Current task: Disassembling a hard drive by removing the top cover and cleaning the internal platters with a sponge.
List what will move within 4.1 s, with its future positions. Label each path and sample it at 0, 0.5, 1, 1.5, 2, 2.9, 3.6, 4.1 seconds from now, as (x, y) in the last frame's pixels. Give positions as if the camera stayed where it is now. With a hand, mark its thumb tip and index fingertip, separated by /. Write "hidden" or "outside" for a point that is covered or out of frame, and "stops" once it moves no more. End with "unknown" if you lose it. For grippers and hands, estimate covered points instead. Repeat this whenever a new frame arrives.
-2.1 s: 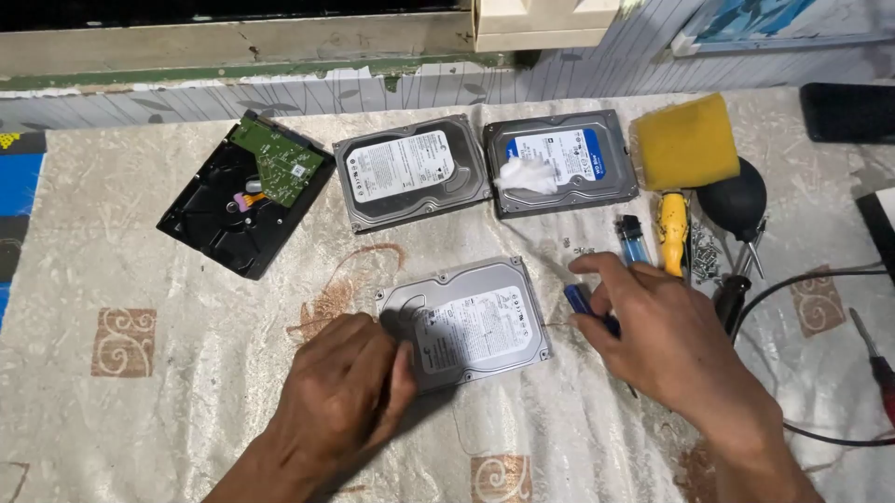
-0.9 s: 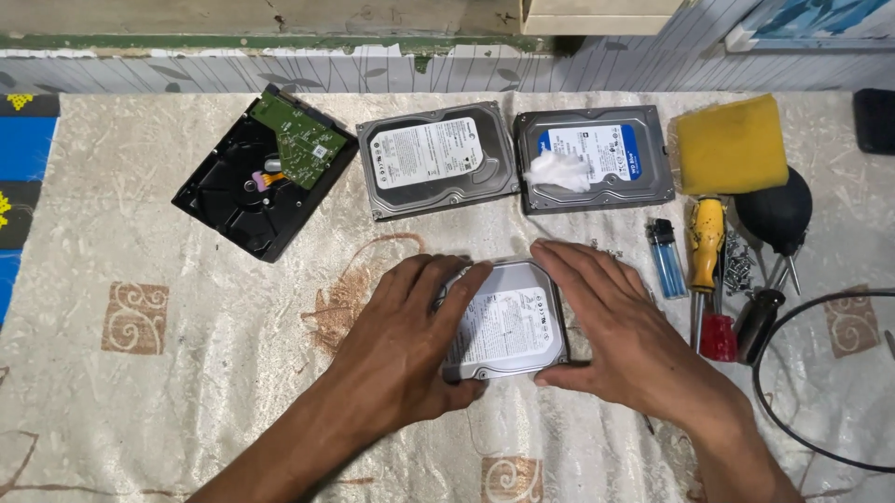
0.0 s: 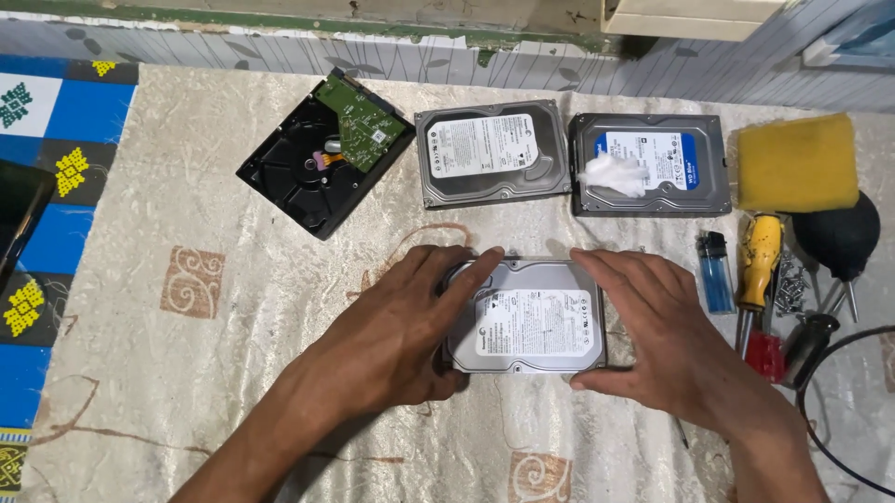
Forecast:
left hand: (458, 389)/(496, 250) (454, 383)/(497, 255) (449, 373)/(499, 259) (454, 377)/(505, 259) (445, 379)/(491, 251) (467, 387)/(484, 258) (477, 299)/(479, 278) (481, 322)/(472, 306)

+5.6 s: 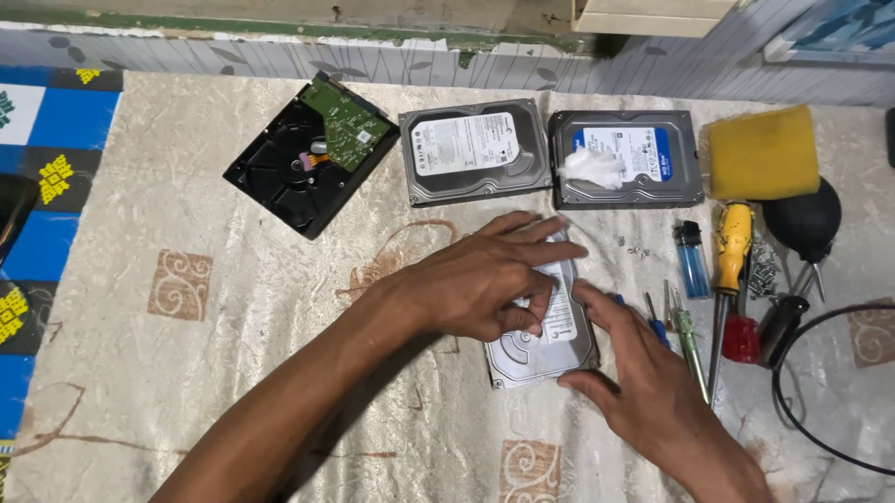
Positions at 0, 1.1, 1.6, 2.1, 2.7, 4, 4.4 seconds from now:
silver hard drive with white label: (536, 310) (508, 321) (516, 323) (517, 323) (507, 326) stops
screwdriver with translucent dark blue handle: (625, 313) (625, 313) (625, 313) (625, 313) (633, 325) (532, 323) (507, 345)
left hand: (525, 326)/(527, 321) (516, 343)/(492, 333) (524, 338)/(505, 325) (528, 340)/(513, 329) (520, 345)/(511, 326) (515, 341)/(503, 335) (509, 337)/(501, 331)
right hand: (565, 383)/(580, 286) (703, 342)/(707, 333) (700, 328)/(702, 311) (691, 353)/(702, 351) (629, 335)/(642, 317) (558, 350)/(565, 331) (529, 383)/(513, 366)

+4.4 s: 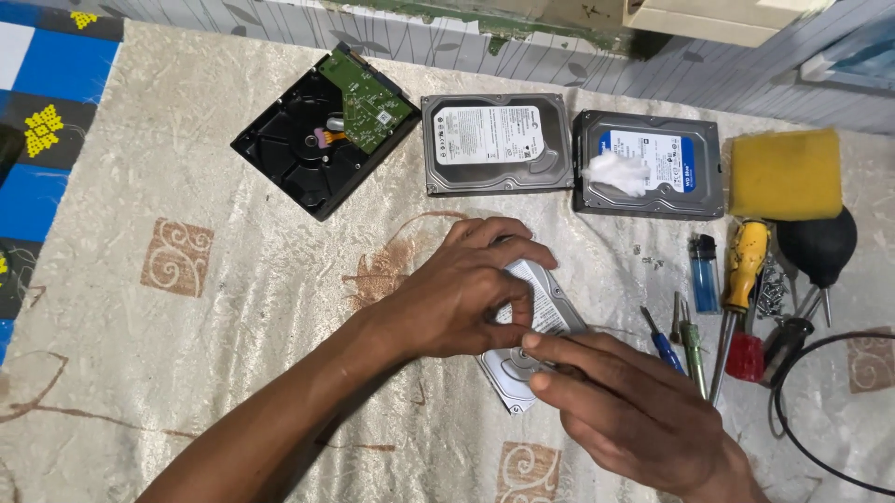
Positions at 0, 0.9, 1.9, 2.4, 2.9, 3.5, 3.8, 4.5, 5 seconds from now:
left hand: (521, 340)/(514, 333) (524, 346)/(506, 335) (527, 352)/(526, 328) (526, 345)/(533, 336) (525, 348)/(537, 328) stops
right hand: (548, 393)/(538, 376) (552, 364)/(554, 345) (559, 383)/(554, 351) (526, 399)/(568, 367) (542, 401)/(573, 330) (559, 383)/(577, 346) (533, 407)/(568, 341) (586, 369)/(601, 309) (596, 353)/(590, 316)

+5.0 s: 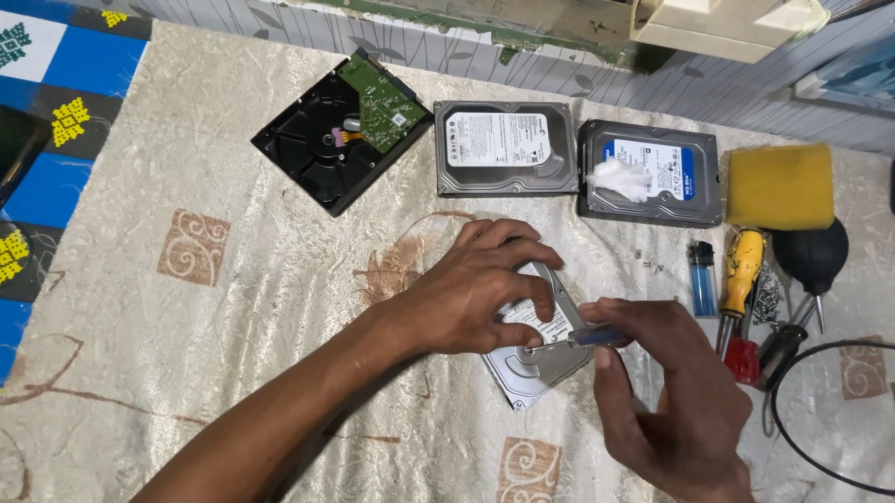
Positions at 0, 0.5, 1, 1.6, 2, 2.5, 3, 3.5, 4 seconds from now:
screwdriver with translucent dark blue handle: (576, 340) (578, 339) (676, 367) (645, 340) (632, 329) hidden hidden hidden (728, 349)
small silver screw: (527, 349) (527, 349) (527, 349) (529, 349) (572, 326) (626, 297) (680, 268) (667, 268) (671, 267)
right hand: (605, 345)/(600, 309) (598, 346)/(603, 303) (654, 354)/(653, 346) (563, 390)/(526, 341) (577, 373)/(525, 341) (564, 364)/(526, 339) (688, 267)/(688, 262) (675, 264)/(675, 263) (789, 315)/(733, 248)

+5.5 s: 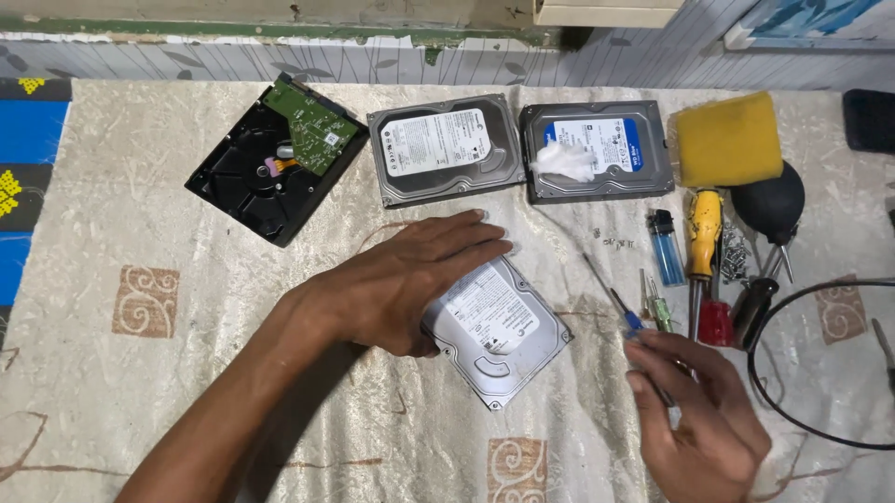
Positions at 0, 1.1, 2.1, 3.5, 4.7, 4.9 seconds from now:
screwdriver with translucent dark blue handle: (622, 307) (573, 348) stops
white tissue wad: (564, 161) (564, 161) hidden (540, 350) (549, 278) (531, 338)
left hand: (429, 356)/(509, 243) (447, 391)/(446, 241) (438, 384)/(430, 249) stops
right hand: (634, 363)/(637, 347) (620, 239)/(623, 192) (484, 305)/(464, 300) (551, 357)/(556, 367) (549, 299)/(541, 276) (539, 360)/(524, 334)

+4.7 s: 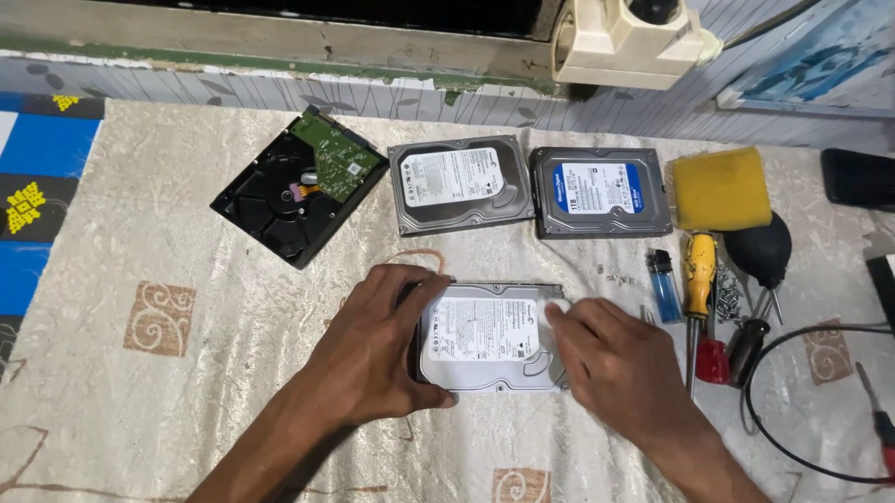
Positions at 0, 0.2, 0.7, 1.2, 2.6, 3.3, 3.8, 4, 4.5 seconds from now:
white tissue wad: (554, 310) (536, 369) (441, 376) hidden (551, 305) hidden hidden hidden hidden
left hand: (449, 409)/(449, 281) (449, 408)/(445, 281) (439, 397)/(441, 277) (432, 411)/(445, 282) (455, 408)/(448, 283) (447, 402)/(410, 238) stops
right hand: (554, 331)/(548, 308) (544, 390)/(532, 364) (455, 389)/(426, 368) (435, 388)/(402, 370) (565, 322)/(558, 301) (419, 313)/(432, 302) (432, 356)/(431, 365) (437, 307)/(425, 299) (412, 337)/(414, 333)

